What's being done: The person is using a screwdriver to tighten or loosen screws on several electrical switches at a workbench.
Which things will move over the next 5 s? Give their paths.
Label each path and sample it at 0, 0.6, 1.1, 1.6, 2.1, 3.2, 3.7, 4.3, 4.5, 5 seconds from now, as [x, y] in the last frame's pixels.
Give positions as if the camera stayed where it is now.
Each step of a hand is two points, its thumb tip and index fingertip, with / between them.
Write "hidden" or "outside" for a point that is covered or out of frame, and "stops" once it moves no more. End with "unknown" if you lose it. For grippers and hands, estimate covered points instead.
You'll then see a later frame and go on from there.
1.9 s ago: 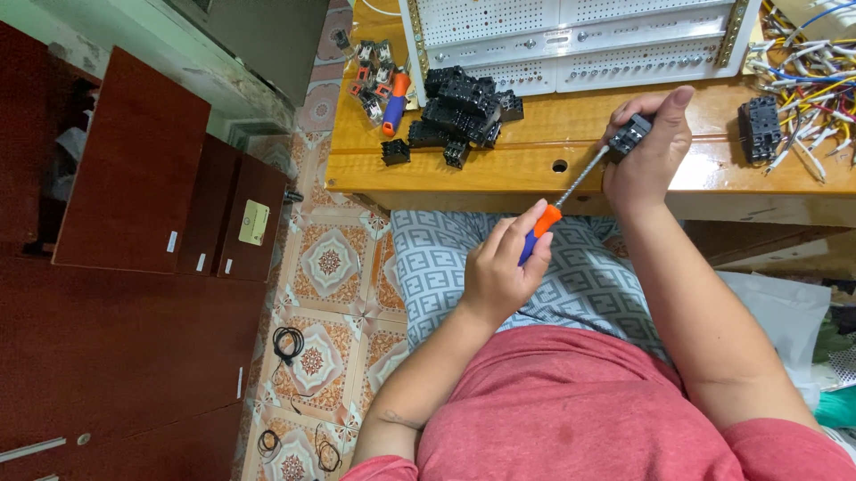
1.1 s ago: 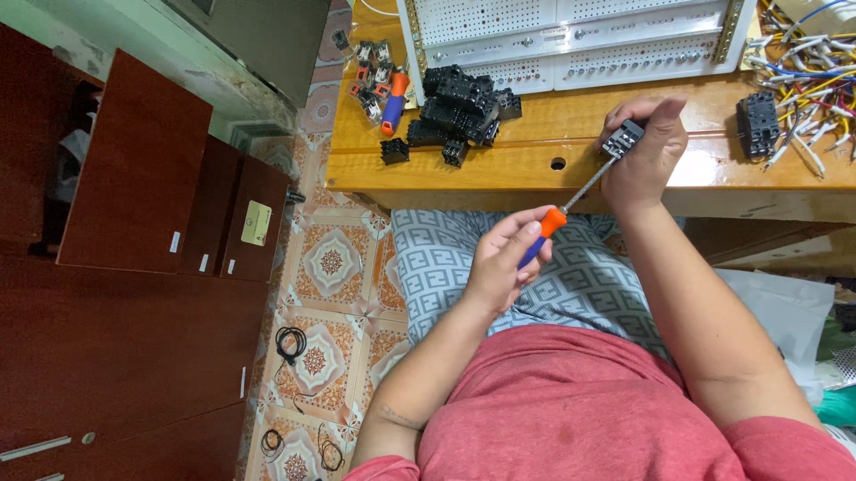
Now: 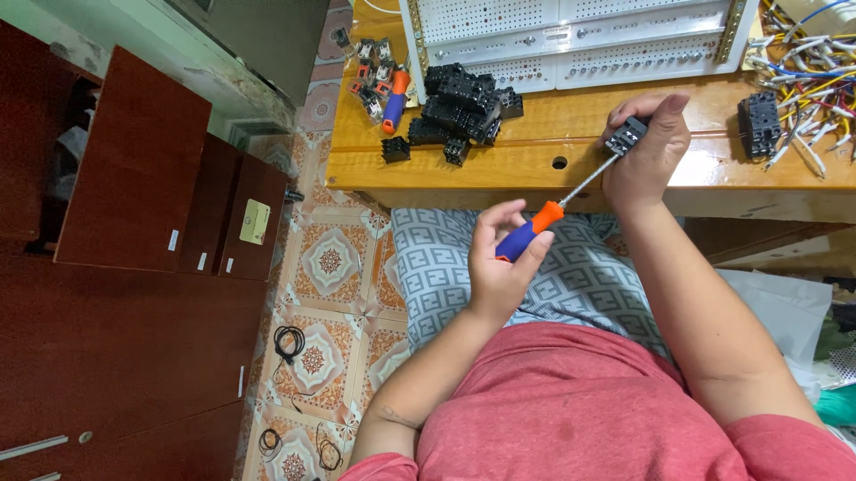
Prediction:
left hand: [547, 236]/[519, 203] [516, 227]/[528, 204] [540, 232]/[525, 203] [530, 232]/[534, 214] [521, 216]/[538, 209] [536, 226]/[515, 199] [538, 232]/[516, 206] [531, 228]/[515, 207] [543, 233]/[531, 204] [541, 233]/[542, 211]

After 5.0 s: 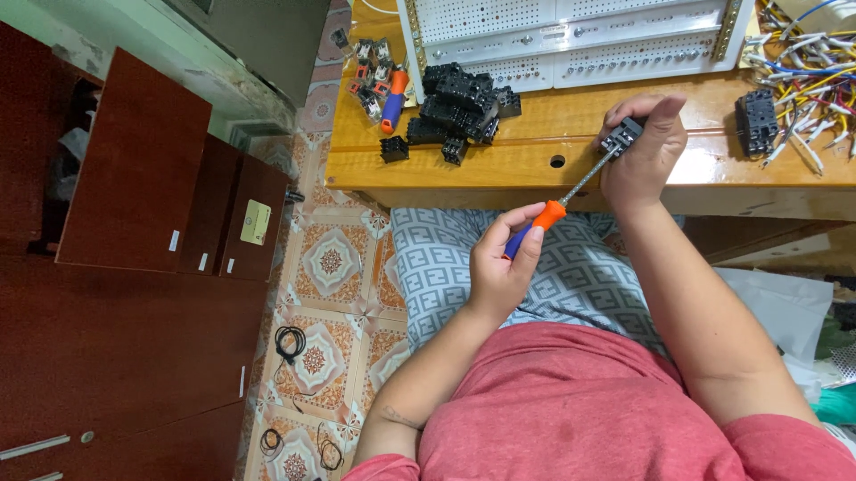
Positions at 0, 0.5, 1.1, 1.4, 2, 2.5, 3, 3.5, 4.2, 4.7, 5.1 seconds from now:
orange and blue screwdriver: [554, 211] [550, 209] [555, 211] [557, 209] [551, 208] [551, 206] [553, 203] [548, 202] [560, 216] [550, 209] [464, 201]
black relay socket switch: [621, 136] [616, 134] [616, 140] [619, 137] [615, 140] [615, 139] [616, 137] [615, 138] [612, 140] [607, 135] [568, 140]
left hand: [538, 231]/[540, 209] [535, 229]/[537, 206] [533, 223]/[538, 205] [525, 221]/[532, 199] [527, 228]/[506, 205] [505, 212]/[508, 195] [487, 208]/[507, 194] [513, 222]/[497, 194] [545, 224]/[555, 208] [543, 221]/[550, 197] [454, 214]/[466, 202]
right hand: [685, 99]/[617, 126] [677, 98]/[612, 123] [676, 102]/[610, 129] [682, 102]/[615, 126] [674, 103]/[610, 128] [674, 101]/[610, 126] [677, 100]/[612, 125] [672, 100]/[609, 127] [669, 104]/[604, 132] [656, 96]/[601, 126] [566, 135]/[585, 87]

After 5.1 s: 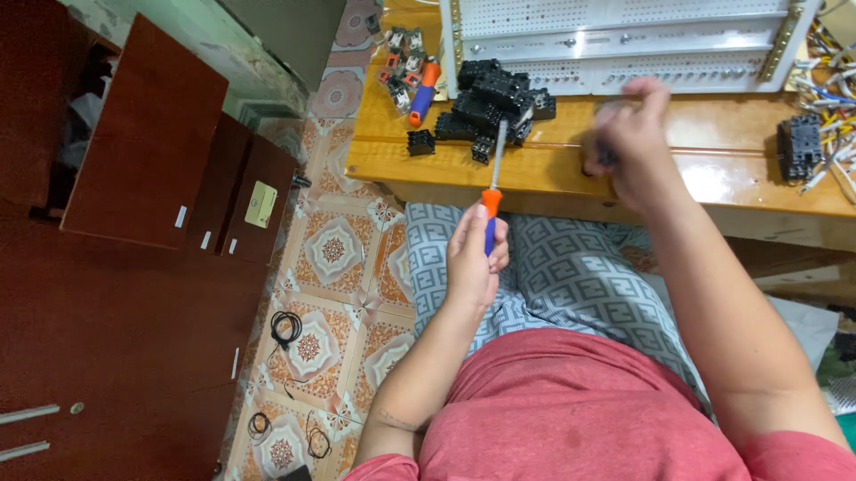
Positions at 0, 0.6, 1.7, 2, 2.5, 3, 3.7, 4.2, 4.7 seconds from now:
orange and blue screwdriver: [491, 199] [460, 198] [541, 207] [541, 205] [544, 200] [544, 193] [560, 147] [599, 90] [616, 88]
black relay socket switch: [607, 144] [514, 154] [522, 145] [522, 145] [522, 145] [522, 145] hidden hidden hidden
black relay socket switch: [800, 146] [800, 146] [633, 134] [600, 122] [604, 124] [614, 138] [621, 141] [629, 132] [631, 133]
left hand: [481, 211]/[492, 200] [454, 210]/[461, 199] [528, 226]/[521, 216] [529, 220]/[524, 212] [531, 213]/[526, 207] [524, 215]/[513, 198] [527, 149]/[518, 109] [567, 59]/[577, 7] [604, 46]/[609, 1]
right hand: [604, 139]/[629, 91] [520, 164]/[514, 136] [681, 103]/[652, 117] [628, 120]/[612, 96] [622, 131]/[616, 110] [630, 109]/[588, 102] [636, 108]/[609, 106] [639, 101]/[615, 110] [640, 100]/[614, 110]

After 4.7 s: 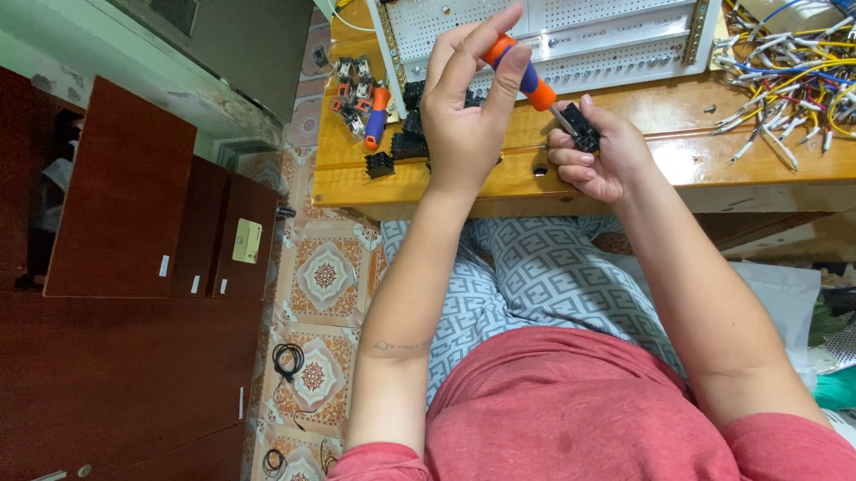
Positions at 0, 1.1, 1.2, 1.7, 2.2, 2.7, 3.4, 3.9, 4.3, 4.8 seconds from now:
orange and blue screwdriver: [539, 94] [537, 93] [538, 94] [537, 101] [540, 97] [540, 102] [540, 105] [532, 113] [535, 106] [548, 92]
left hand: [520, 56]/[516, 16] [500, 62]/[502, 12] [493, 66]/[503, 10] [523, 59]/[511, 19] [504, 65]/[507, 12] [515, 77]/[512, 20] [521, 81]/[503, 20] [529, 98]/[481, 38] [524, 95]/[477, 41] [518, 68]/[504, 17]

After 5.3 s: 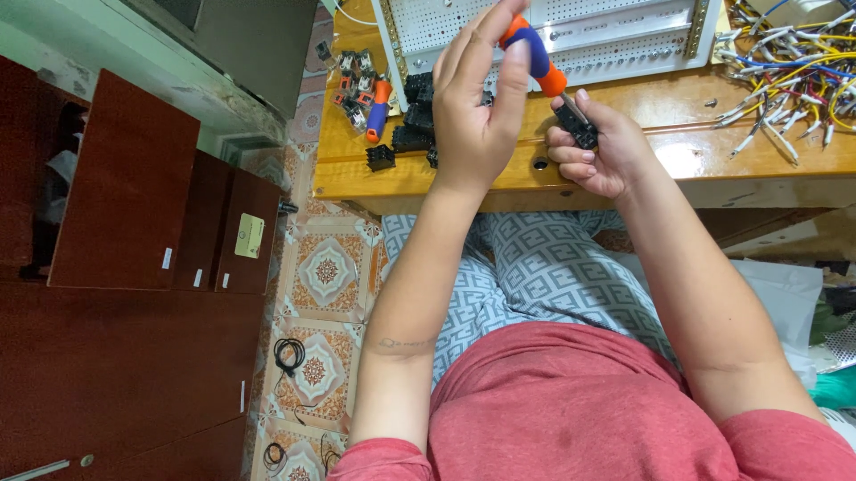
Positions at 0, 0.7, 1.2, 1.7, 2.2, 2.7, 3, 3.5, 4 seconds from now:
orange and blue screwdriver: [550, 80] [558, 78] [560, 78] [555, 75] [557, 73] [546, 79] [517, 76] [531, 104] [537, 103]
left hand: [515, 51]/[523, 7] [527, 51]/outside [557, 43]/[547, 3] [537, 48]/[537, 1] [534, 54]/outside [533, 45]/[537, 22] [507, 65]/[453, 14] [524, 84]/[490, 22] [522, 69]/[516, 27]

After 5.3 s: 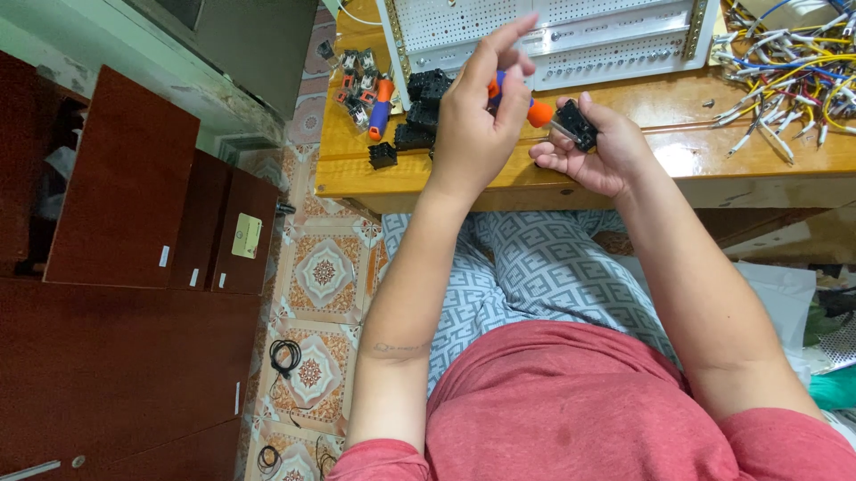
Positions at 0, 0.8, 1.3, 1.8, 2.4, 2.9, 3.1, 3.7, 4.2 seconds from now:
left hand: [516, 72]/[528, 21] [562, 105]/[548, 71] [552, 99]/[553, 37] [545, 98]/[531, 39] [519, 85]/[505, 66] [526, 93]/[508, 83] [522, 73]/[528, 35] [515, 65]/[521, 29] [505, 71]/[512, 28]
right hand: [581, 95]/[559, 106] [575, 95]/[559, 133] [573, 98]/[559, 123] [572, 96]/[563, 125] [574, 94]/[559, 115] [576, 96]/[558, 112] [575, 95]/[559, 111] [573, 95]/[549, 122] [573, 95]/[550, 124]

